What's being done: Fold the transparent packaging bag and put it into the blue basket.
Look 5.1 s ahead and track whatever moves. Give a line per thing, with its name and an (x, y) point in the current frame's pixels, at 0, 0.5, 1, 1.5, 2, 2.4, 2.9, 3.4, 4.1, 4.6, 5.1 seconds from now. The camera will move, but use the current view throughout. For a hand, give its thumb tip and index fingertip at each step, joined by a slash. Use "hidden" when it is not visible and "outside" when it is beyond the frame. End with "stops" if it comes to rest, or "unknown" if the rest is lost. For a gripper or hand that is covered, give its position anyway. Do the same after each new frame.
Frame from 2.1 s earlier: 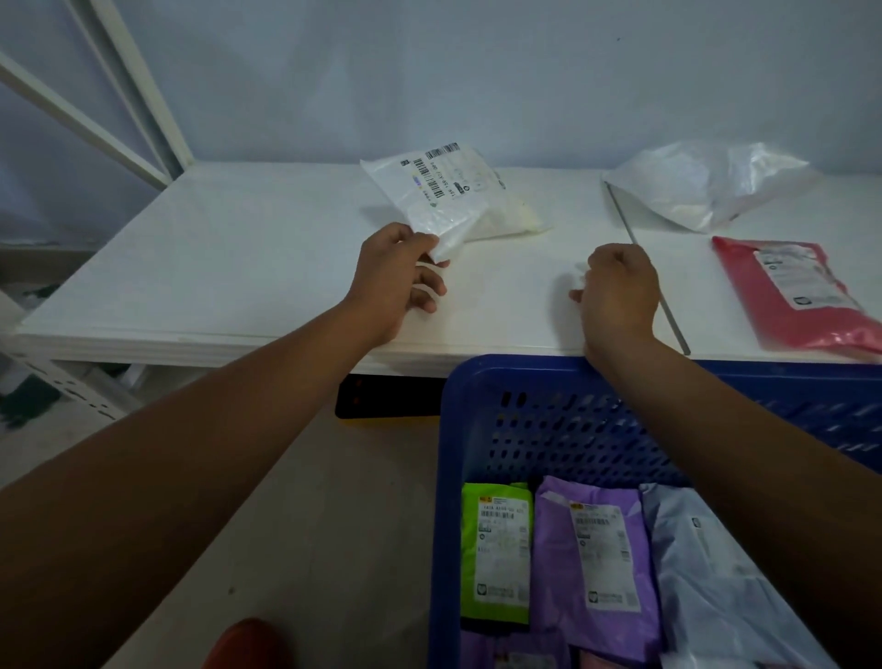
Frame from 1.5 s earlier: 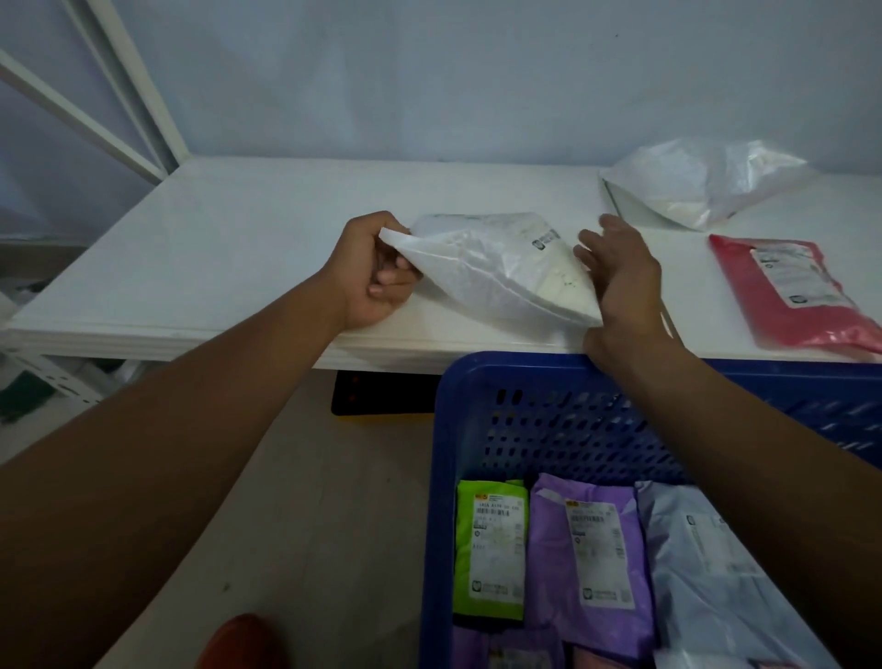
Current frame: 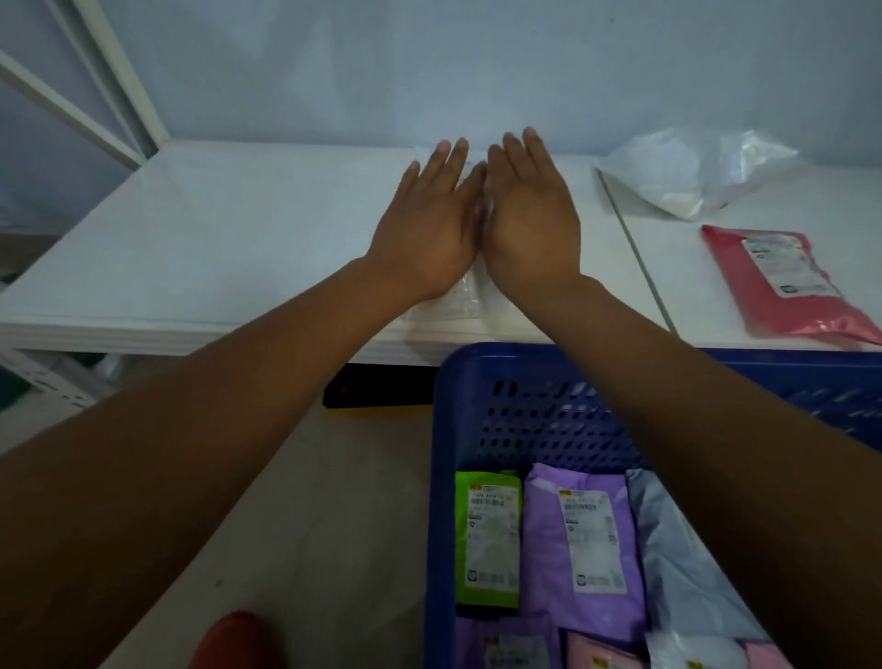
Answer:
transparent packaging bag with white label: (480, 234) (471, 245) (476, 247) stops
left hand: (481, 199)/(480, 157) (472, 224)/(469, 180) (469, 234)/(464, 191) (466, 237)/(462, 192) (467, 239)/(461, 191) (465, 238)/(462, 192) (465, 235)/(462, 192) (464, 237)/(463, 196) stops
right hand: (497, 191)/(503, 141) (484, 213)/(484, 176) (481, 227)/(479, 197) (479, 230)/(489, 190) (476, 238)/(484, 188) (479, 231)/(485, 184) (482, 228)/(488, 187) (481, 230)/(487, 190) (481, 230)/(485, 193) stops

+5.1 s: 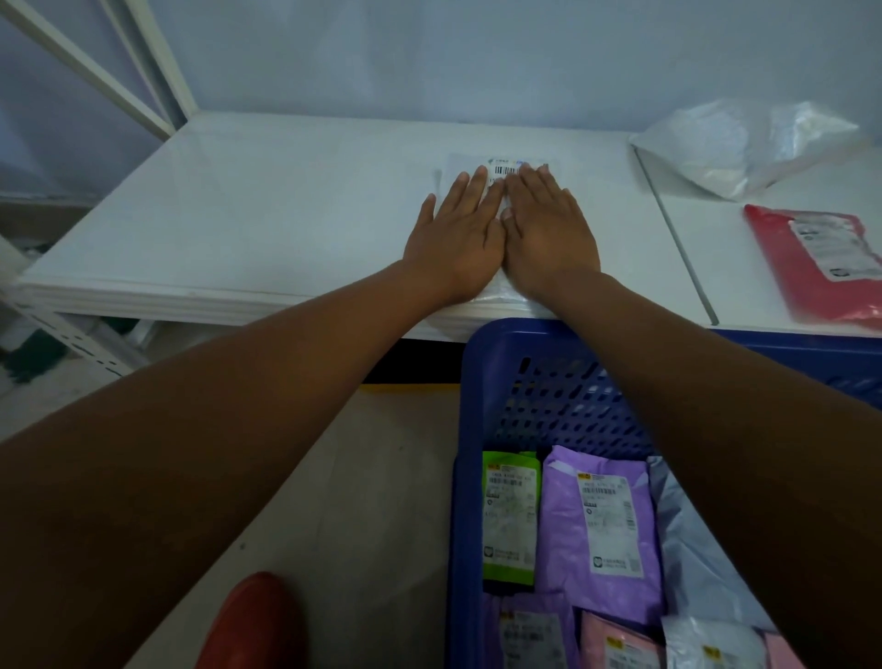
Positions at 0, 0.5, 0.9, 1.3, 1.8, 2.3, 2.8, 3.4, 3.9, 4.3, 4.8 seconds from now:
left hand: (496, 213)/(494, 175) (495, 215)/(494, 177) (495, 215)/(494, 177) (496, 216)/(494, 179) (495, 216)/(493, 180) (494, 218)/(493, 182) (494, 219)/(494, 183) (493, 221)/(493, 185) (492, 221)/(494, 186) (493, 225)/(494, 190) (493, 226)/(494, 194)
right hand: (510, 209)/(517, 169) (509, 209)/(517, 169) (508, 210)/(516, 171) (509, 211)/(516, 172) (509, 213)/(514, 176) (508, 214)/(514, 176) (507, 216)/(513, 178) (507, 218)/(511, 181) (506, 219)/(511, 183) (505, 222)/(511, 185) (505, 224)/(509, 190)

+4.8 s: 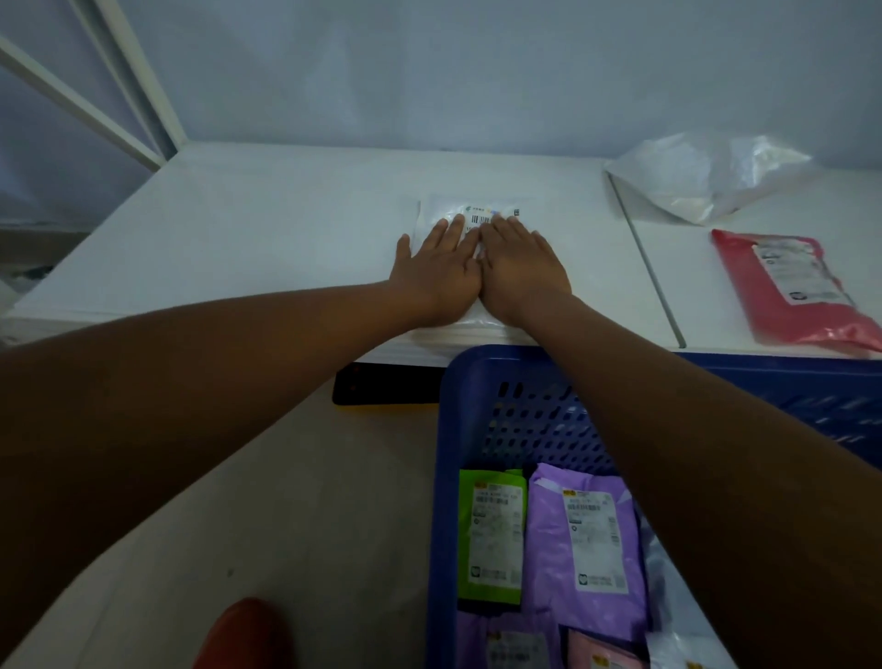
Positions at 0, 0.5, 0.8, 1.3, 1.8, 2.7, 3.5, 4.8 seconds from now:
left hand: (472, 254)/(473, 222) (472, 253)/(474, 223) (471, 253)/(473, 224) (471, 252)/(473, 223) (472, 253)/(472, 224) (470, 253)/(471, 224) (445, 232)/(438, 232) (477, 263)/(479, 229)
right hand: (484, 252)/(487, 218) (483, 253)/(486, 222) (483, 254)/(485, 227) (482, 254)/(483, 226) (482, 254)/(484, 224) (481, 257)/(484, 224) (497, 253)/(503, 268) (486, 261)/(490, 225)

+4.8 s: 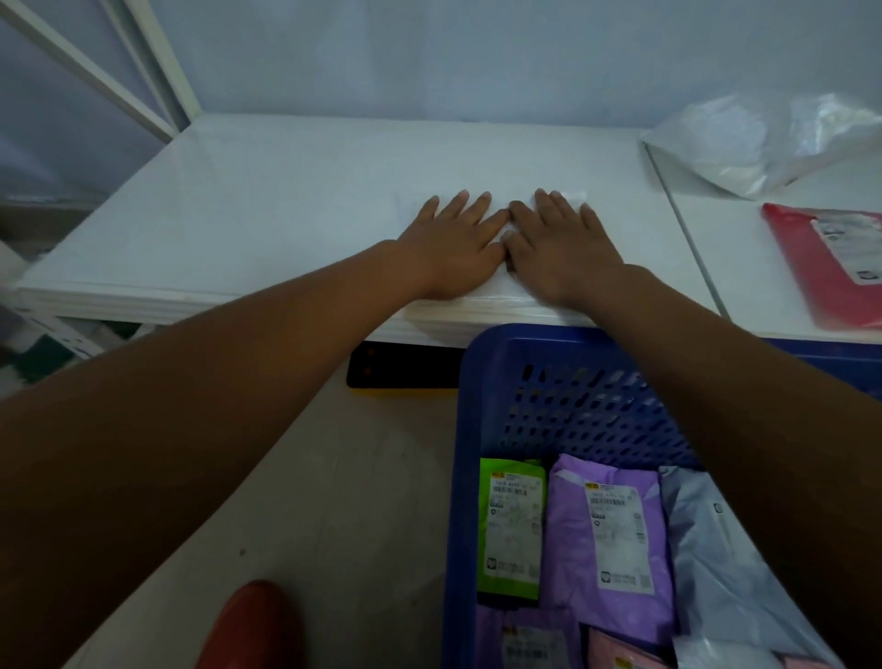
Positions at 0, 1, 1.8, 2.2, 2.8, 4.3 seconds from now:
right hand: (511, 236)/(517, 197) (514, 228)/(531, 182) (515, 232)/(526, 194) stops

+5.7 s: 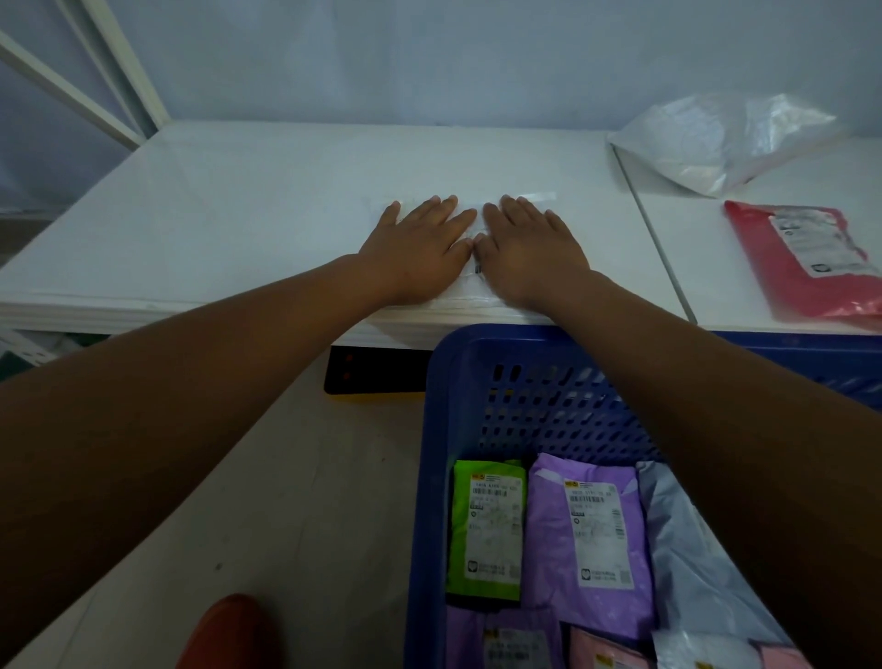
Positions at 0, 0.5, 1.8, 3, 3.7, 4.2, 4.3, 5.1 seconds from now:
transparent packaging bag with white label: (467, 250) (468, 249) (463, 241) (453, 239) (451, 233) (452, 228) (452, 229) (454, 238)
left hand: (467, 235)/(469, 203) (467, 236)/(469, 204) (447, 244)/(411, 211) (429, 234)/(409, 198) (426, 229)/(422, 195) (425, 227)/(417, 181) (425, 227)/(417, 180) (438, 237)/(428, 205)
right hand: (482, 234)/(493, 199) (482, 233)/(493, 199) (487, 216)/(489, 204) (480, 234)/(495, 229) (480, 227)/(480, 198) (482, 223)/(483, 189) (482, 223)/(483, 189) (478, 229)/(469, 201)

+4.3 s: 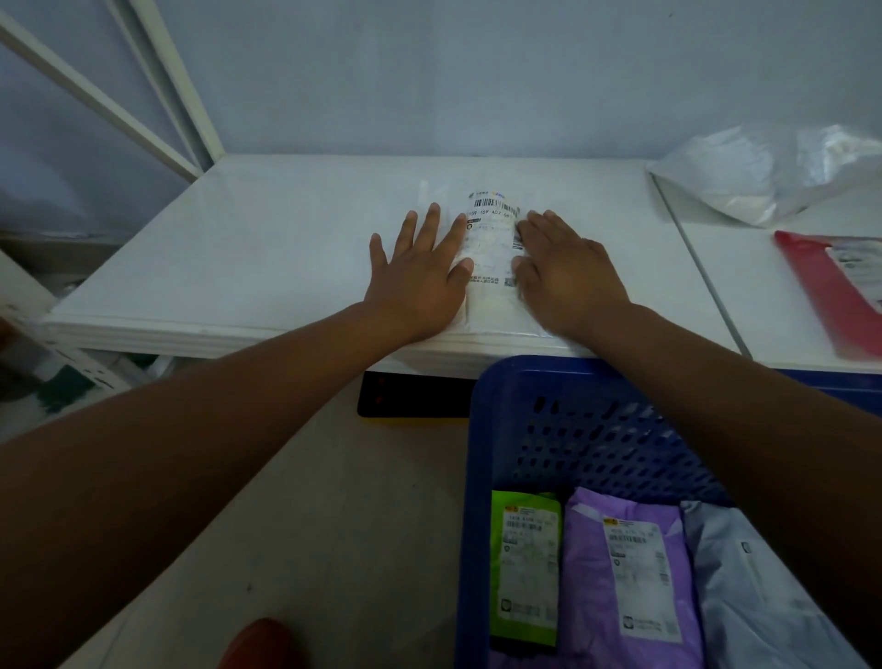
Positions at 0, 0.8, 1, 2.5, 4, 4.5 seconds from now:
left hand: (466, 257)/(459, 211) (478, 267)/(468, 234) (477, 266)/(469, 234) (481, 253)/(463, 236) (491, 263)/(484, 227) (491, 251)/(484, 219)
right hand: (523, 253)/(524, 219) (519, 258)/(509, 231) (520, 259)/(510, 230) (513, 256)/(520, 271) (506, 254)/(510, 220) (505, 251)/(518, 221)

